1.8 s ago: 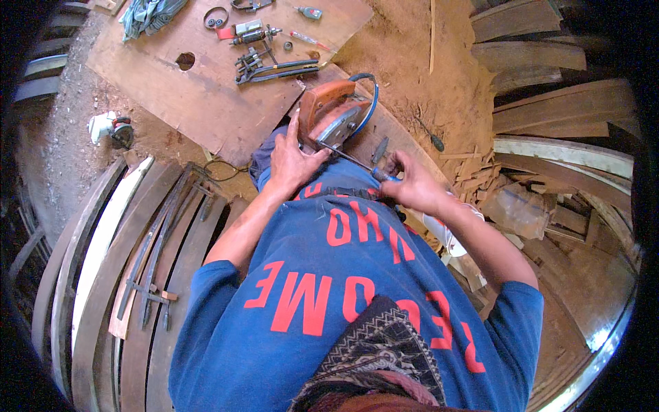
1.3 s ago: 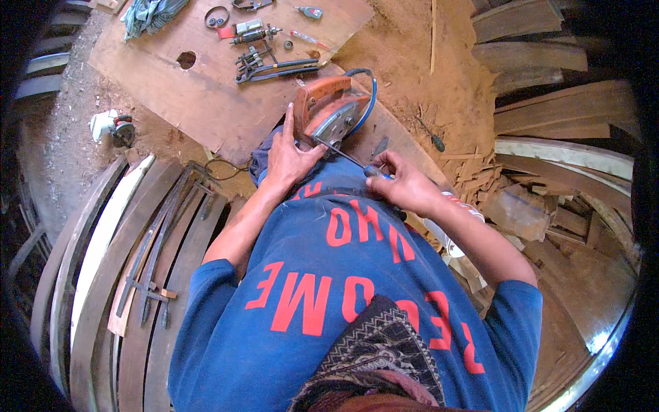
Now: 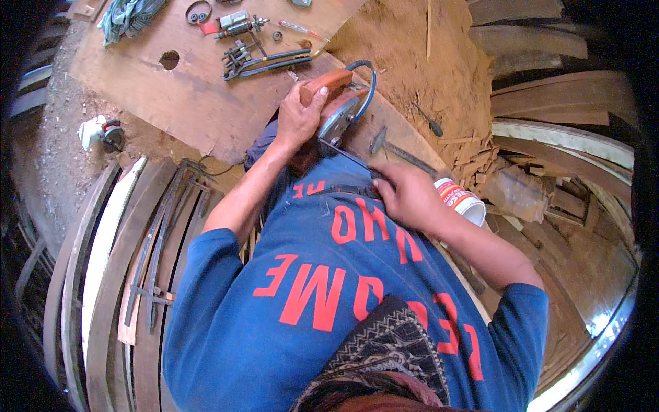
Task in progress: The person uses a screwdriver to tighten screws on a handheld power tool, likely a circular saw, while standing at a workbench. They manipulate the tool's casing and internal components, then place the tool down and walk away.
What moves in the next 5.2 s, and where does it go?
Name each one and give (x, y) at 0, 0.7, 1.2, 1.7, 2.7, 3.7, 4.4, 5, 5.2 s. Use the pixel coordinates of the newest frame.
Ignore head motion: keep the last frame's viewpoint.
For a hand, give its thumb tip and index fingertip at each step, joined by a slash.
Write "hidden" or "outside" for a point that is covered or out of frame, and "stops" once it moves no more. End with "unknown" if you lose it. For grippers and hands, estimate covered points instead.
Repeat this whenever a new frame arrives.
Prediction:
orange and silver electric planer: (329, 110) (329, 110) (322, 109) (322, 109) (335, 108) (351, 107) (348, 110) (360, 113) (367, 119)
screwdriver with blue and black handle: (371, 169) (375, 169) (374, 166) (365, 152) (362, 136) (383, 134) (357, 136) (387, 154) (392, 172)
left hand: (322, 90)/(312, 82) (326, 89)/(315, 82) (317, 158)/(281, 117) (317, 157)/(284, 107) (328, 151)/(306, 106) (342, 149)/(324, 90) (332, 148)/(318, 103) (346, 157)/(329, 106) (358, 161)/(335, 110)
right hand: (374, 185)/(372, 166) (378, 174)/(380, 166) (382, 182)/(381, 159) (379, 182)/(372, 153) (389, 167)/(368, 137) (397, 146)/(386, 121) (369, 154)/(368, 135) (402, 172)/(392, 152) (408, 191)/(397, 173)

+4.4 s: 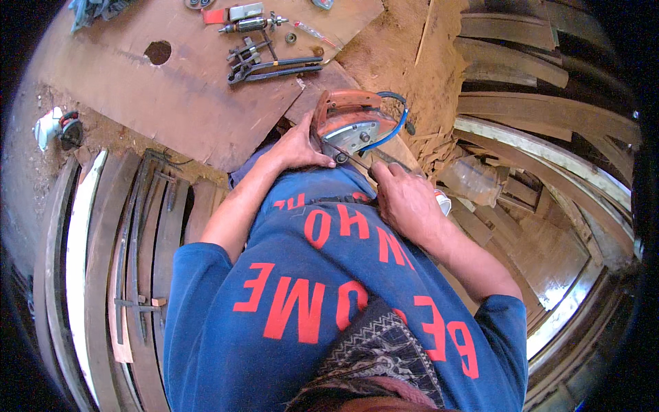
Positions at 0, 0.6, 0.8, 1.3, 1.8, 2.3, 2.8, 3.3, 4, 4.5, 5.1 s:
orange and silver electric planer: (348, 126) (359, 131) (364, 135) (363, 129) (354, 130) (352, 134) (357, 134) (354, 138) stops
screwdriver with blue and black handle: (372, 173) (393, 188) (389, 195) (407, 195) (398, 186) (391, 197) (402, 206) (402, 204) (403, 206) (403, 207) (405, 201)
left hand: (331, 165)/(314, 112) (341, 173)/(327, 118) (350, 174)/(333, 122) (342, 164)/(327, 127) (333, 171)/(317, 115) (350, 177)/(315, 126) (349, 171)/(321, 125) (360, 105)/(343, 86) (353, 98)/(350, 100) (355, 99)/(347, 109) (351, 96)/(343, 118)
right hand: (382, 192)/(382, 174) (404, 204)/(397, 186) (401, 213)/(392, 197) (406, 207)/(409, 190) (402, 200)/(403, 182) (397, 210)/(396, 190) (406, 218)/(407, 201) (404, 217)/(405, 199) (407, 219)/(408, 201) stops

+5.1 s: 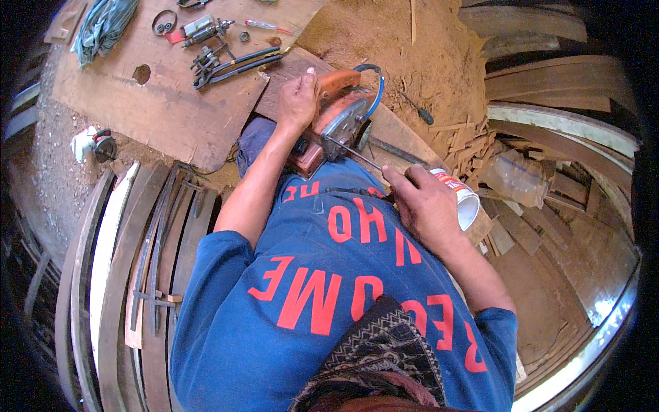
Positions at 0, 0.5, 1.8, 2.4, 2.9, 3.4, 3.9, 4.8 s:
orange and silver electric planer: (334, 115) (328, 116) (337, 117) (346, 111) (338, 110) (333, 100) (300, 123) (309, 155)
screwdriver with blue and black handle: (384, 171) (366, 168) (376, 185) (388, 180) (390, 177) (383, 164) (319, 70) (357, 132)
left hand: (312, 70)/(314, 96) (287, 76)/(297, 100) (299, 81)/(311, 101) (321, 78)/(328, 89) (315, 124)/(291, 97) (308, 141)/(290, 115) (255, 153)/(255, 131) (269, 142)/(266, 134)
right hand: (397, 196)/(387, 169) (378, 195)/(371, 168) (375, 191)/(381, 185) (386, 190)/(389, 178) (394, 190)/(393, 172) (388, 178)/(391, 160) (314, 94)/(318, 85) (336, 148)/(345, 141)

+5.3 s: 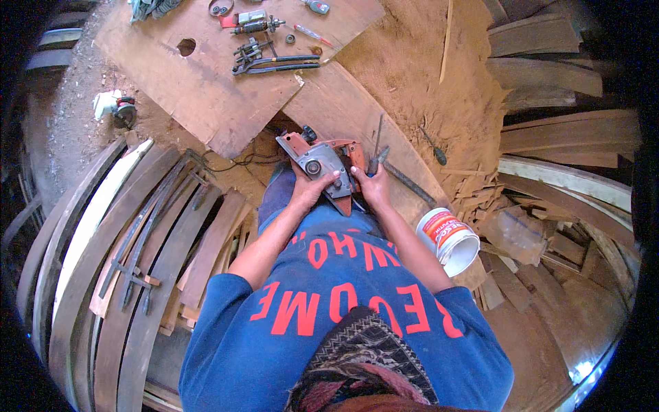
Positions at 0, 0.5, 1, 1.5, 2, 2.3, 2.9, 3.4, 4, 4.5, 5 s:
screwdriver with blue and black handle: (374, 160) (375, 175) (368, 168) (363, 156) (374, 161) (368, 163) (366, 161) (375, 161) (367, 162) (375, 161) (376, 158)
left hand: (337, 173)/(309, 153) (342, 172)/(303, 152) (347, 177)/(305, 155) stops
right hand: (353, 168)/(366, 163) (385, 192)/(384, 171) (375, 184)/(376, 167) (386, 182)/(364, 156) (368, 171)/(379, 162) (389, 190)/(374, 163) (385, 186)/(369, 160) (390, 183)/(382, 157) (379, 186)/(373, 164) (383, 175)/(381, 157) (381, 170)/(382, 154)

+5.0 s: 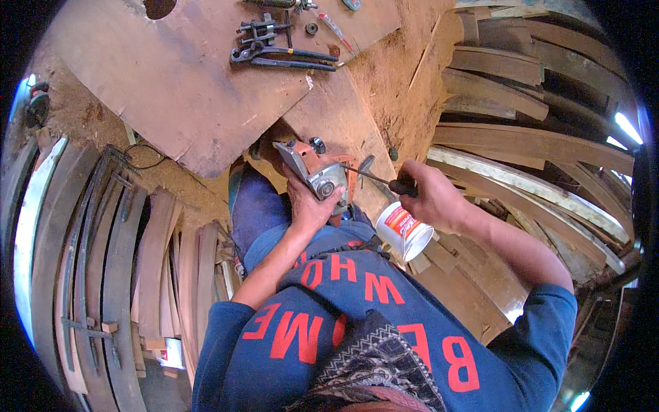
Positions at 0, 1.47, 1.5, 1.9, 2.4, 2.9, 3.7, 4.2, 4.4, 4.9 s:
orange and silver electric planer: (321, 175) (320, 175) (320, 172) (320, 176) (321, 175) (319, 172) (308, 167) (305, 159) stops
screwdriver with blue and black handle: (393, 185) (388, 182) (388, 174) (389, 185) (391, 181) (389, 173) (397, 178) (392, 167) (401, 180) (396, 167)
left hand: (339, 190)/(292, 161) (337, 188)/(286, 160) (335, 187)/(287, 159) (338, 190)/(282, 161) (340, 190)/(284, 161) (335, 185)/(285, 157) (324, 179)/(288, 153) (321, 172)/(287, 143) (312, 166)/(290, 151) (320, 167)/(266, 145)
right hand: (400, 198)/(399, 181) (393, 179)/(397, 175) (392, 169)/(399, 169) (398, 199)/(392, 184) (409, 195)/(397, 181) (406, 182)/(410, 163) (403, 184)/(410, 159) (394, 173)/(402, 151) (405, 187)/(407, 162) (403, 170)/(401, 150)

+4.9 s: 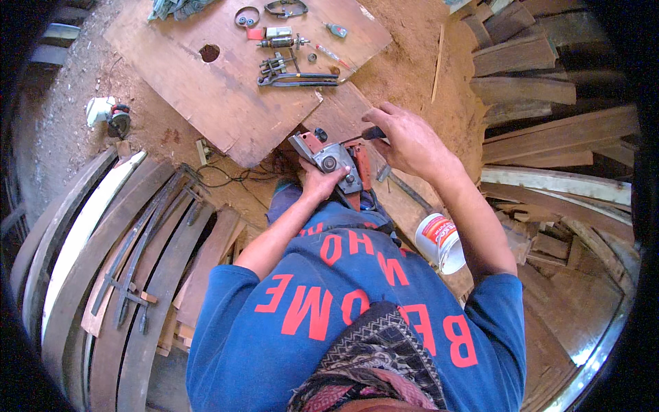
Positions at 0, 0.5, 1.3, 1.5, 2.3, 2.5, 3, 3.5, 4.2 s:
screwdriver with blue and black handle: (369, 134) (393, 130) (404, 130) (402, 131) (397, 144) (395, 144) (392, 169) (389, 193) (384, 165)
right hand: (375, 136)/(369, 119) (376, 137)/(382, 140) (366, 142)/(370, 141) (358, 141)/(363, 141) (352, 141)/(353, 139) (351, 141)/(354, 139) (345, 116)/(347, 111) (381, 146)/(378, 151) (380, 171)/(381, 161)

